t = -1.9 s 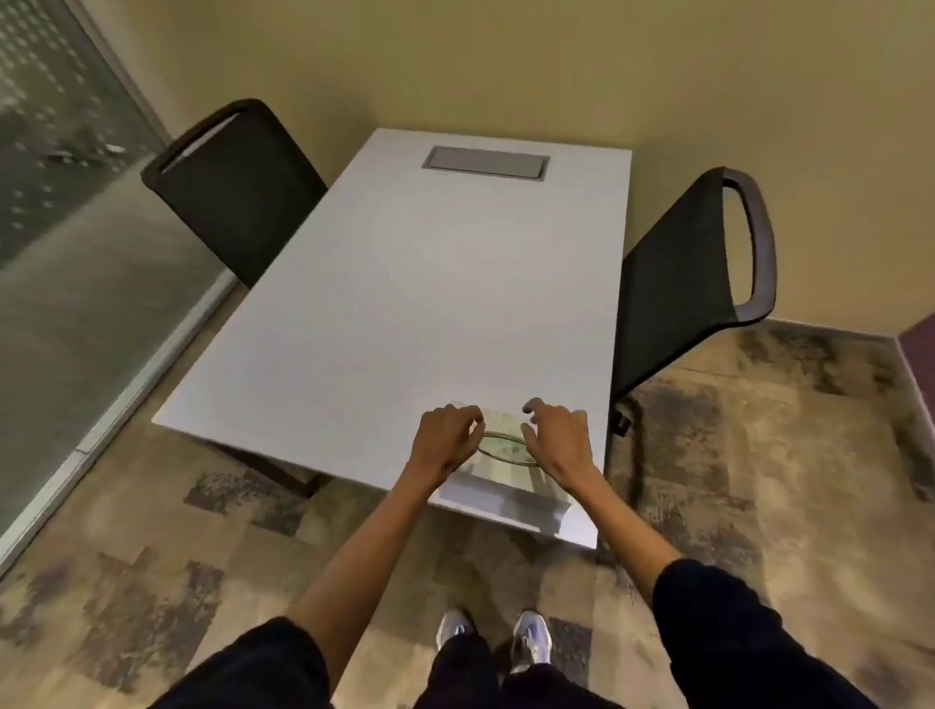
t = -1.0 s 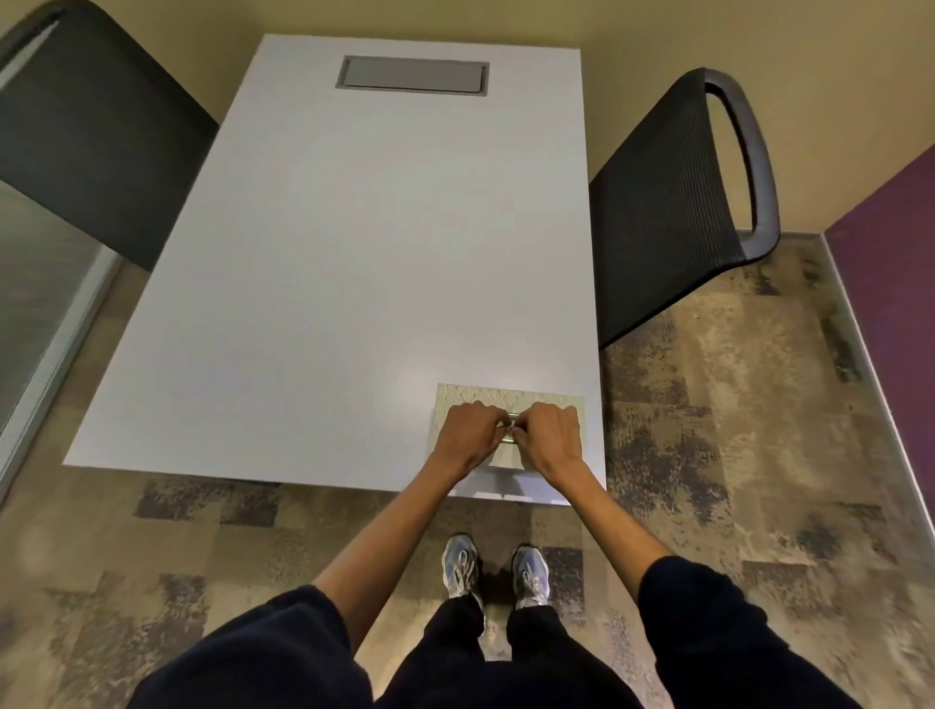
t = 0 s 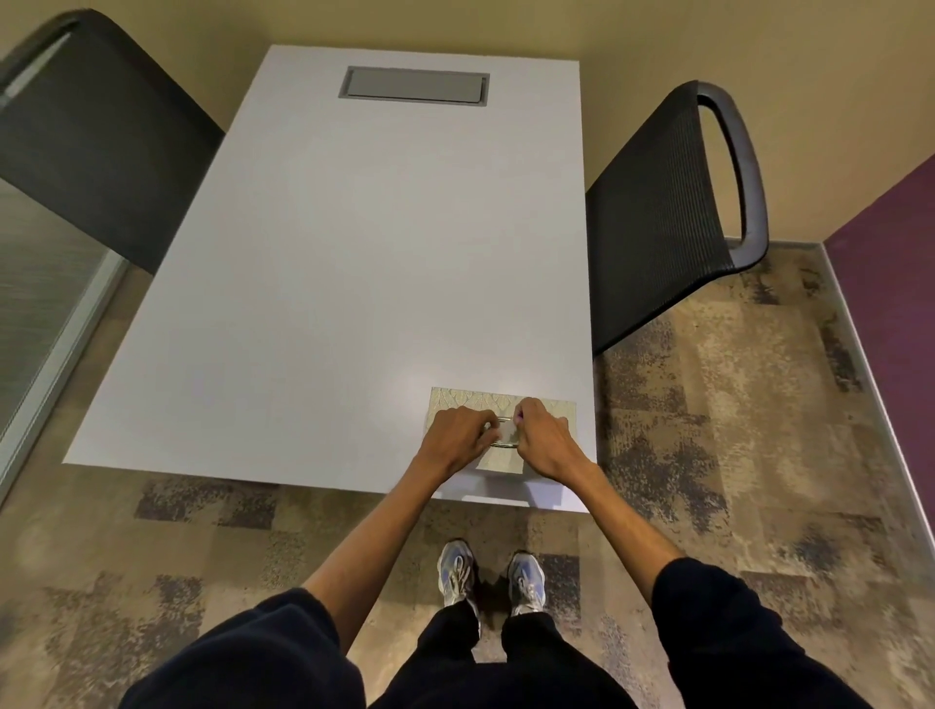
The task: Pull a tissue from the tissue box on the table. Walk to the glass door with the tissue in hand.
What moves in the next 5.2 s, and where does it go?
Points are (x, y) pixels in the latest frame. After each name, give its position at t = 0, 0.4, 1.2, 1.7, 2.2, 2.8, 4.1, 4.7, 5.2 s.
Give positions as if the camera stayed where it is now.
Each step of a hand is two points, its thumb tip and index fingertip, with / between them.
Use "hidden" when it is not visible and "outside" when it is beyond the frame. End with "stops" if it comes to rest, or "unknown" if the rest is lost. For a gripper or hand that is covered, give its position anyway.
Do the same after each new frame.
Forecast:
white paper tissue: (505, 431) (511, 430) (502, 419) (507, 415) (498, 403) (478, 385) (315, 614) outside hidden
left hand: (499, 424)/(493, 421) (496, 416)/(490, 420) (491, 402)/(487, 398) (505, 406)/(501, 398) (485, 386)/(477, 399) (450, 383)/(452, 388) (294, 670)/(288, 656) outside unknown
right hand: (526, 426)/(519, 427) (530, 417)/(529, 426) (519, 418)/(519, 420) (524, 402)/(519, 403) (505, 395)/(522, 422) (498, 383)/(502, 373) (328, 567)/(317, 559) outside unknown

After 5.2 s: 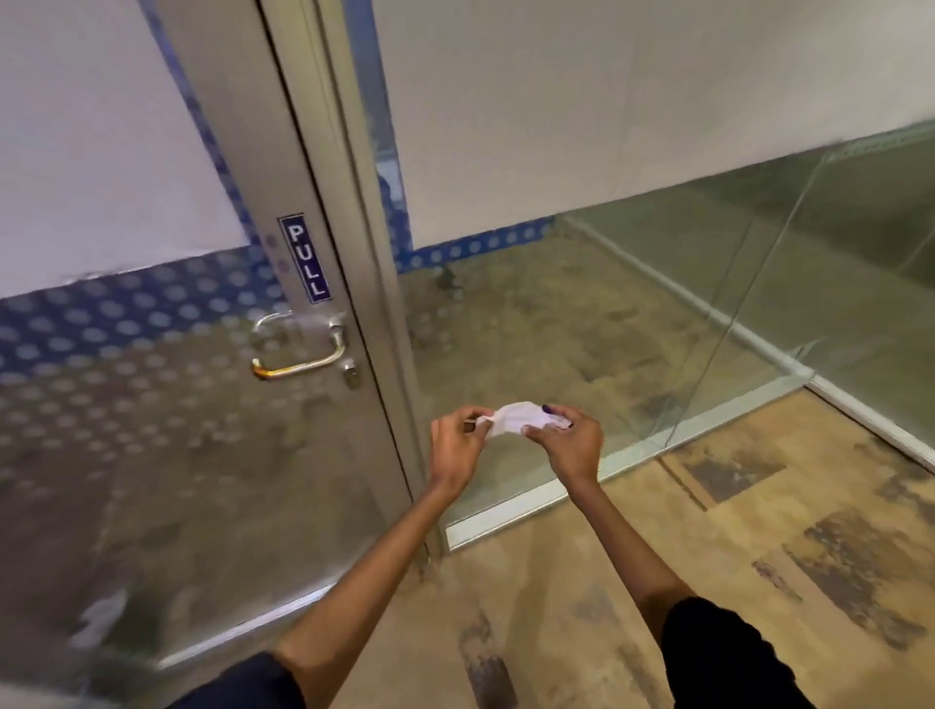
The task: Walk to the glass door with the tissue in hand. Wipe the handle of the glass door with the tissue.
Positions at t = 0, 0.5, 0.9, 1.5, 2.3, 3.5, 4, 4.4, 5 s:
white paper tissue: (519, 418) (378, 330) (309, 279) (280, 244) (262, 238) (256, 230) (282, 304) (242, 218) (280, 293)
left hand: (486, 424)/(495, 418) (353, 334)/(357, 329) (291, 292)/(284, 276) (260, 257)/(238, 222) (174, 215)/(116, 176) stops
right hand: (524, 435)/(542, 417) (406, 334)/(403, 324) (338, 281)/(335, 265) (289, 245)/(292, 230) (274, 238)/(272, 218) (284, 235)/(263, 220) (320, 317)/(286, 295) (273, 222)/(250, 210) (301, 306)/(280, 288)

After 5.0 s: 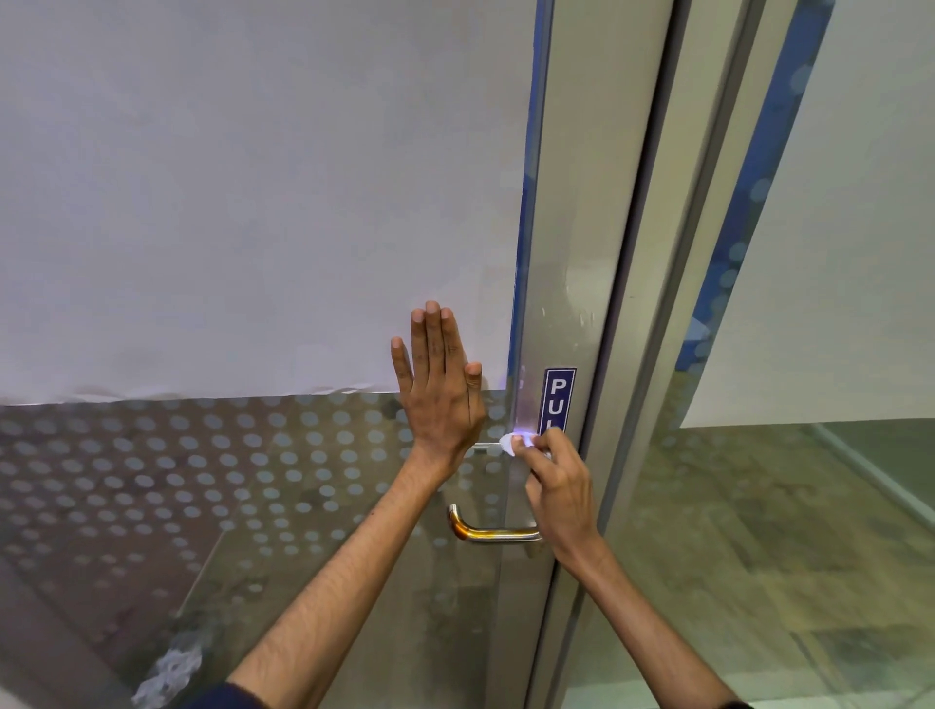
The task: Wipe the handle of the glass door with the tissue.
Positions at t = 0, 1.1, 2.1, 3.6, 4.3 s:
white paper tissue: (514, 443) (515, 421) (518, 420) (540, 471) (540, 531)
right hand: (533, 463)/(518, 439) (519, 424)/(523, 425) (531, 429)/(525, 423) (549, 467)/(542, 450) (547, 519)/(535, 509)

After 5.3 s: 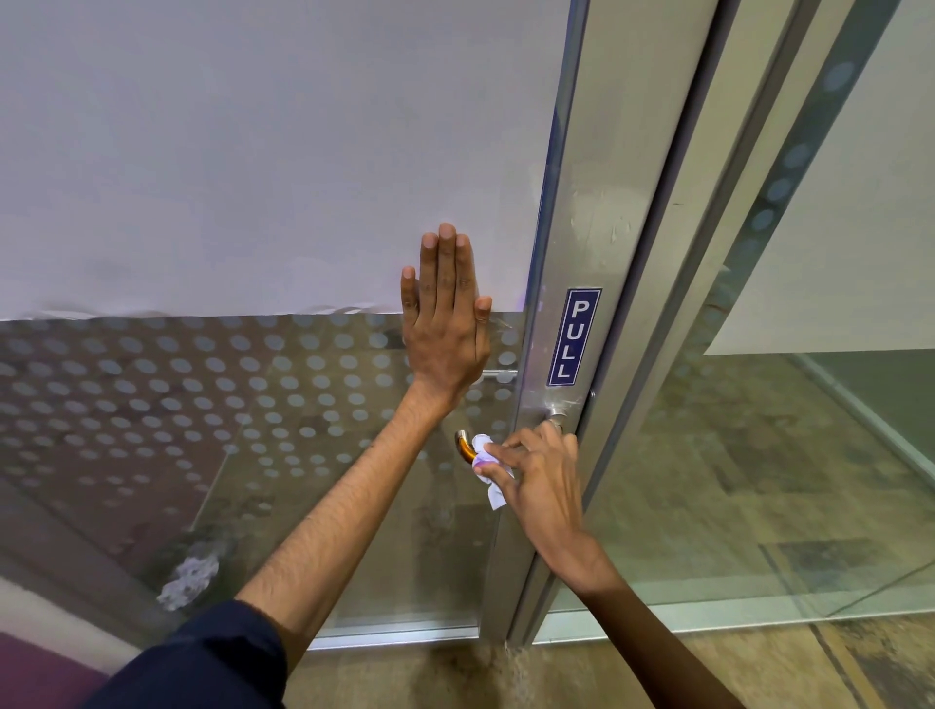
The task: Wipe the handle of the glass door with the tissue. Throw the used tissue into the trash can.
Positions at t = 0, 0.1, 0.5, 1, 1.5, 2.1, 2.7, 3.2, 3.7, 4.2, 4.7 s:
white paper tissue: (486, 465) (483, 465) (455, 443) (464, 446) (541, 458) (560, 467) (488, 470) (456, 444) (555, 433) (522, 461) (484, 468)
left hand: (470, 287)/(439, 231) (469, 286)/(438, 231) (468, 286)/(438, 232) (466, 288)/(437, 233) (468, 287)/(438, 233) (472, 289)/(439, 233) (469, 287)/(438, 232) (466, 288)/(437, 232) (470, 290)/(442, 232) (476, 311)/(463, 258) (467, 444)/(475, 465)
right hand: (478, 459)/(484, 450) (475, 461)/(485, 452) (464, 462)/(469, 456) (463, 464)/(473, 452) (543, 451)/(538, 452) (560, 461)/(557, 448) (488, 468)/(489, 476) (457, 442)/(462, 446) (568, 432)/(558, 429) (528, 462)/(516, 446) (483, 467)/(475, 445)

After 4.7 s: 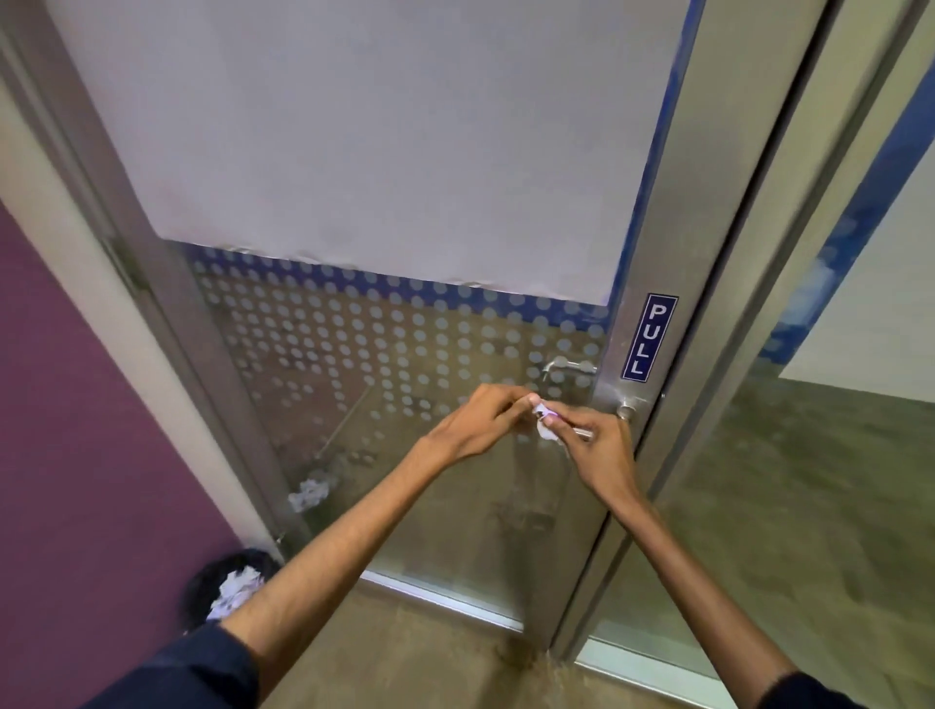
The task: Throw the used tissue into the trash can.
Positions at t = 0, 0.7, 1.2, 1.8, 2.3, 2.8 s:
white paper tissue: (546, 420) (355, 503) (193, 542) (107, 540) (124, 505) hidden
left hand: (536, 397)/(540, 417) (326, 503)/(335, 500) (157, 553)/(169, 544) (78, 557)/(87, 549) (105, 521)/(118, 513) (143, 543)/(138, 537)
right hand: (545, 418)/(543, 402) (366, 506)/(364, 484) (213, 530)/(206, 518) (122, 532)/(133, 525) (129, 498)/(137, 497) (184, 526)/(190, 514)

